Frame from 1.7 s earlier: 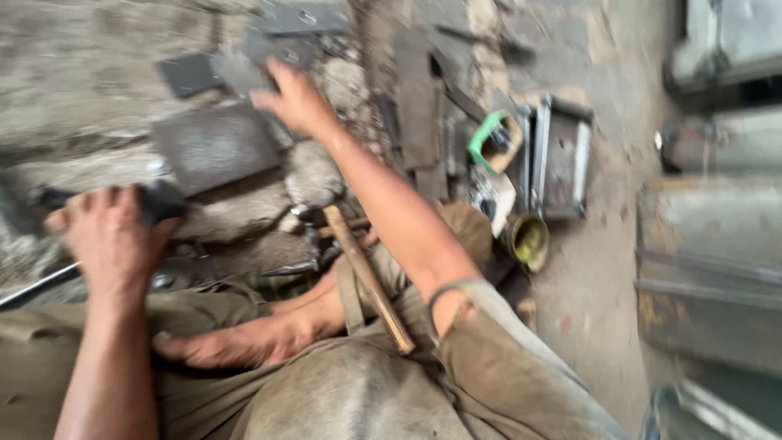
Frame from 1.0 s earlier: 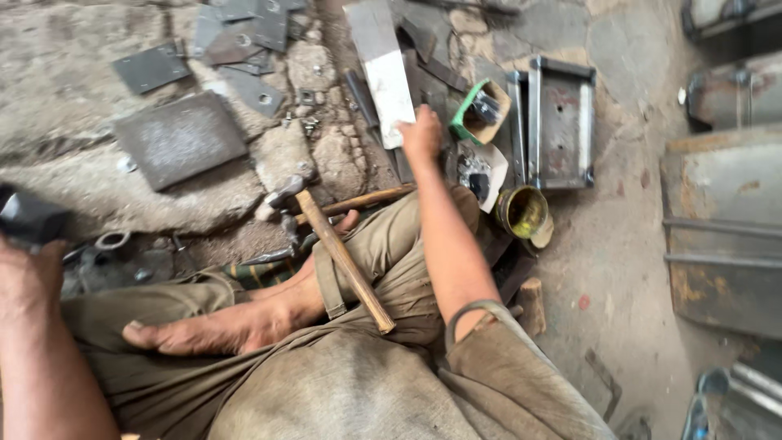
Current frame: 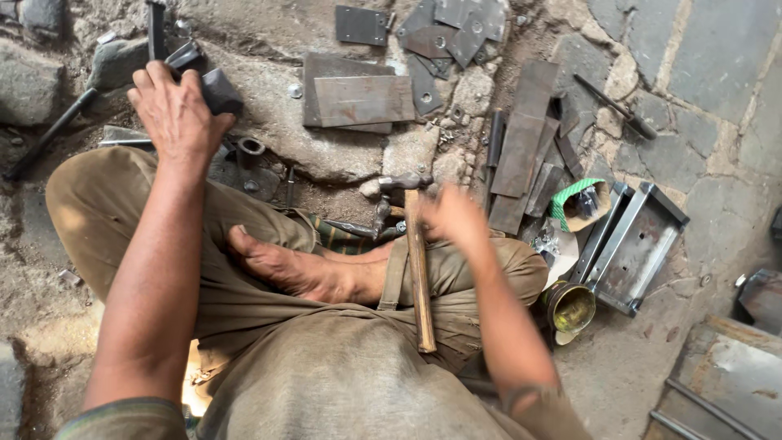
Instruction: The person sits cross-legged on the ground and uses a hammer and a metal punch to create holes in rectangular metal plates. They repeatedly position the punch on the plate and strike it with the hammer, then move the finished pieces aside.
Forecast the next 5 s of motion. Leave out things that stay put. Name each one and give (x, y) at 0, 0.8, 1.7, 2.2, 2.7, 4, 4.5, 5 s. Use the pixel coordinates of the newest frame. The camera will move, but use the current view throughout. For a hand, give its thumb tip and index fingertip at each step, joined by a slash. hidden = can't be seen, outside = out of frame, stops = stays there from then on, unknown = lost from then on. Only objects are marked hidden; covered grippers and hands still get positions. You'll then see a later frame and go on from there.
ball-peen hammer with wooden handle: (419, 260) (422, 113) (481, 125) (498, 109) (498, 91) (428, 167) (407, 259) (407, 259)
dark steel block: (220, 93) (324, 86) (356, 96) (336, 88) (362, 81) (354, 113) (336, 191) (336, 191)
grey rectangular metal plate: (364, 100) (364, 100) (377, 91) (350, 87) (347, 78) (353, 80) (309, 81) hidden
left hand: (228, 119)/(189, 87) (327, 112)/(314, 63) (351, 115)/(347, 72) (332, 116)/(318, 68) (358, 108)/(346, 61) (349, 147)/(336, 106) (290, 130)/(266, 69) unknown
right hand: (414, 202)/(440, 200) (405, 152)/(419, 122) (444, 176)/(436, 168) (477, 174)/(458, 167) (477, 147)/(461, 149) (423, 182)/(416, 190) (446, 213)/(461, 211) (476, 174)/(522, 173)

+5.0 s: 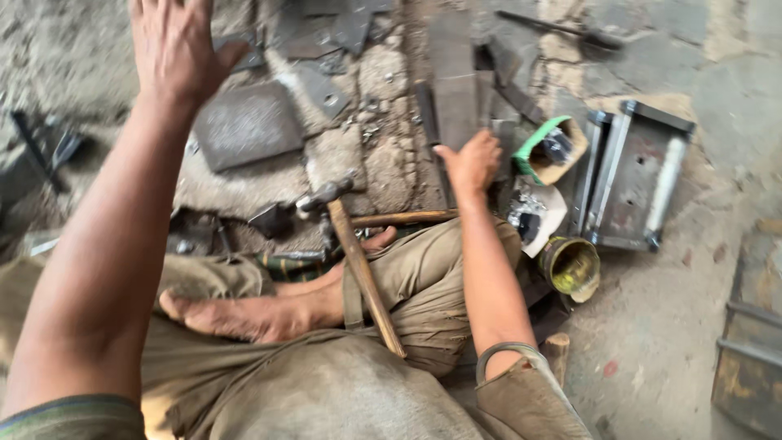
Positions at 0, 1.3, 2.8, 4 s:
ball-peen hammer with wooden handle: (362, 269) (362, 269) (382, 255) (306, 117)
dark steel block: (271, 220) (271, 220) (238, 104) (253, 125)
rusty rectangular metal plate: (458, 112) (276, 111) (292, 102) (288, 100)
right hand: (435, 147)/(484, 130) (340, 144)/(334, 108) (363, 238)/(376, 213) (343, 151)/(356, 140)

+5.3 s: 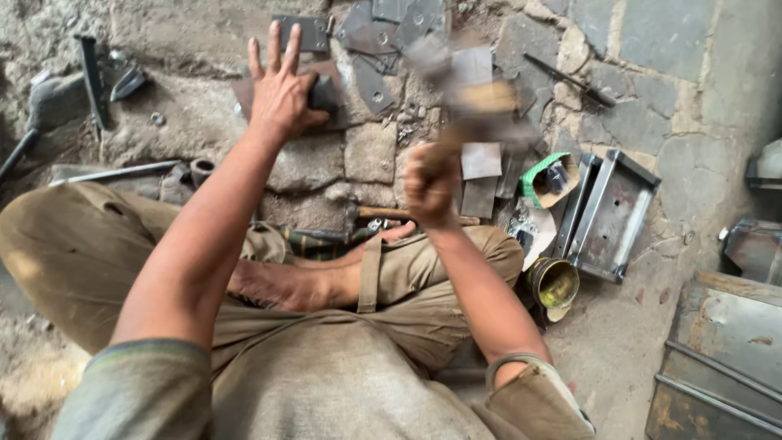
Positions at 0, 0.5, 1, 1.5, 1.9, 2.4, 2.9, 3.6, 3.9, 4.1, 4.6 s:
ball-peen hammer with wooden handle: (455, 132) (407, 114) (375, 90) (384, 121) (377, 139) (437, 239) (433, 235) (471, 117) (342, 120) (432, 105) (400, 211)
dark steel block: (323, 94) (299, 95) (310, 79) (317, 111) (314, 105) (326, 183) (323, 189) (271, 101) (271, 102) (308, 99) (305, 147)
rusty rectangular metal plate: (287, 95) (271, 106) (267, 114) (266, 111) (260, 109) (278, 107) (307, 88) stops
left hand: (325, 120)/(309, 86) (308, 121)/(295, 76) (299, 75)/(303, 52) (321, 136)/(308, 88) (323, 137)/(306, 90) (256, 103)/(244, 83) (313, 188)/(326, 158) (274, 125)/(262, 78) (276, 128)/(265, 81) (308, 126)/(296, 79) (311, 157)/(298, 106)
right hand: (410, 165)/(415, 158) (411, 167)/(415, 161) (387, 137)/(395, 134) (393, 162)/(403, 162) (388, 173)/(395, 165) (433, 237)/(426, 246) (430, 235)/(422, 242) (424, 195)/(419, 181) (359, 162)/(369, 158) (411, 172)/(414, 163) (395, 218)/(391, 217)

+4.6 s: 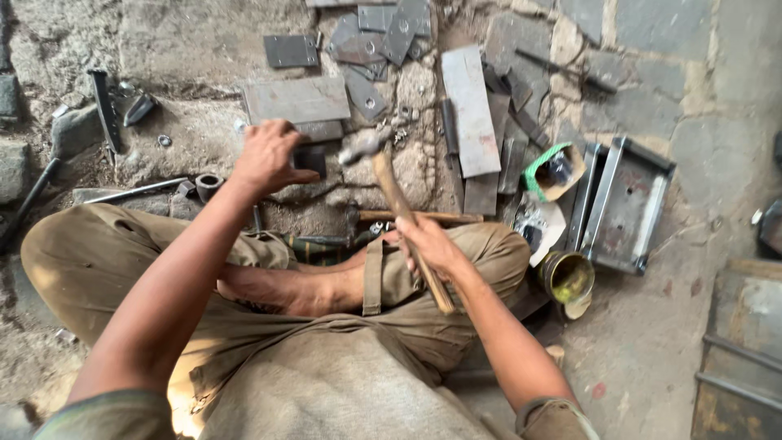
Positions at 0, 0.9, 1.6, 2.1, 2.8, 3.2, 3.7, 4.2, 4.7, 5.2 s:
ball-peen hammer with wooden handle: (402, 214) (379, 265) stops
dark steel block: (309, 160) hidden (299, 201) stops
rusty rectangular metal plate: (297, 100) (313, 211) (300, 7) (296, 9) (296, 9) (296, 9) hidden hidden hidden hidden
long silver metal plate: (470, 111) (470, 111) (470, 111) (507, 107) (334, 205) (318, 140) (273, 89) (273, 89) (273, 80) (271, 88)
short steel tube die: (209, 187) (209, 187) (209, 187) (209, 187) (209, 187) (209, 187) (209, 187) (219, 176) (229, 166) (242, 160)
left hand: (314, 168)/(299, 121) (267, 191)/(272, 182) (213, 19)/(206, 11) (224, 119)/(222, 107) (252, 223)/(270, 202) (249, 185)/(261, 162) (145, 156)/(124, 147) (236, 184)/(233, 167) (246, 152)/(239, 142) (261, 173)/(245, 144)
right hand: (398, 221)/(395, 221) (362, 214)/(348, 203) (413, 83)/(419, 77) (531, 129)/(535, 122) (434, 141)/(419, 141) (416, 56)/(387, 61) (302, 202)/(305, 180) (279, 178)/(283, 157) (280, 127)/(281, 133) (289, 133)/(292, 139)

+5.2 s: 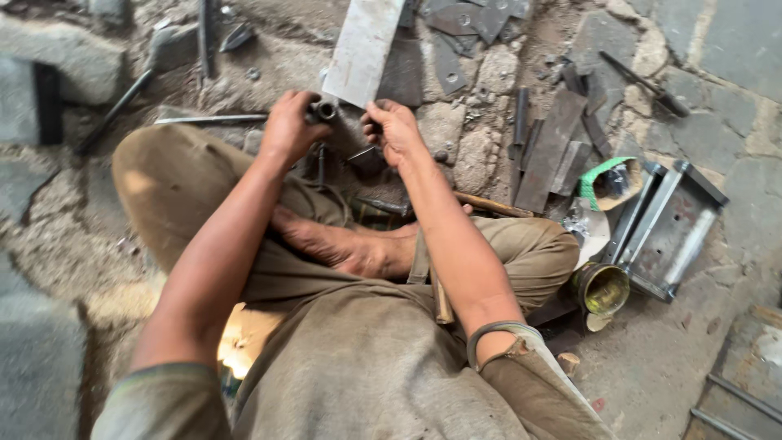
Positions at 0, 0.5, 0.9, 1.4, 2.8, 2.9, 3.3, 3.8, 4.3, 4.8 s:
ball-peen hammer with wooden handle: (437, 287) (437, 287) (437, 287) (437, 287) (685, 191) (636, 166) (433, 184) (432, 235) (432, 235) (429, 218)
long silver metal plate: (364, 44) (338, 51) (337, 62) (335, 68) (335, 68) (335, 68) (335, 68) (335, 68) (324, 69) (327, 64)
thin pointed steel punch: (210, 120) (237, 119) (228, 68) (279, 82) (321, 105) (321, 106) (306, 86) (293, 90) (271, 82) (282, 77)
left hand: (323, 130)/(314, 97) (250, 103)/(247, 116) (235, 50)/(220, 36) (291, 68)/(273, 53) (349, 89)/(337, 80) (349, 92)/(335, 83) (337, 60)/(331, 53) (310, 97)/(305, 105) (297, 107)/(293, 103) (295, 53)/(282, 45)
right hand: (364, 94)/(364, 101) (348, 98)/(347, 104) (350, 105)/(350, 110) (441, 187)/(457, 181) (570, 210)/(532, 194) (502, 191)/(485, 179) (438, 185)/(430, 203) (377, 112)/(374, 111) (341, 105)/(340, 104) (405, 152)/(416, 146)

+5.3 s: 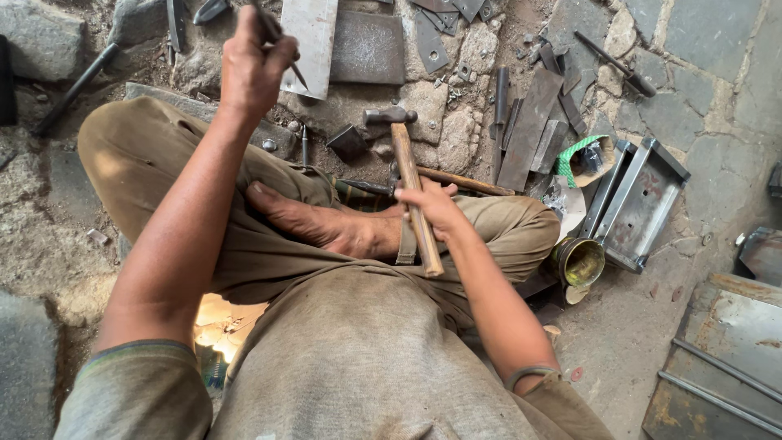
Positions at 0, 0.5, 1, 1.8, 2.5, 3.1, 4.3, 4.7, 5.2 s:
ball-peen hammer with wooden handle: (413, 189) (737, 232) (693, 171) (422, 182) (415, 194) (415, 181) (434, 194) (469, 156) (486, 91)
long silver metal plate: (308, 39) (308, 39) (308, 39) (308, 39) (303, 10) (307, 20) stops
thin pointed steel punch: (283, 51) (320, 60) (322, 58) (259, 17) (276, 16) hidden hidden hidden hidden
thick blunt steel punch: hidden hidden hidden hidden hidden hidden (354, 30) (355, 36) (360, 45)
left hand: (286, 35)/(274, 31) (328, 70)/(307, 63) (329, 71)/(308, 63) (277, 23)/(256, 11) (298, 32)/(275, 35) (287, 119)/(287, 110) (362, 31)/(359, 21) (362, 44)/(360, 27) (365, 56)/(362, 43)
right hand: (396, 194)/(402, 184) (736, 237)/(769, 161) (564, 188)/(548, 161) (423, 181)/(416, 196) (417, 194)/(410, 206) (416, 184)/(407, 196) (425, 207)/(426, 204) (448, 194)/(452, 184) (457, 128)/(461, 126)

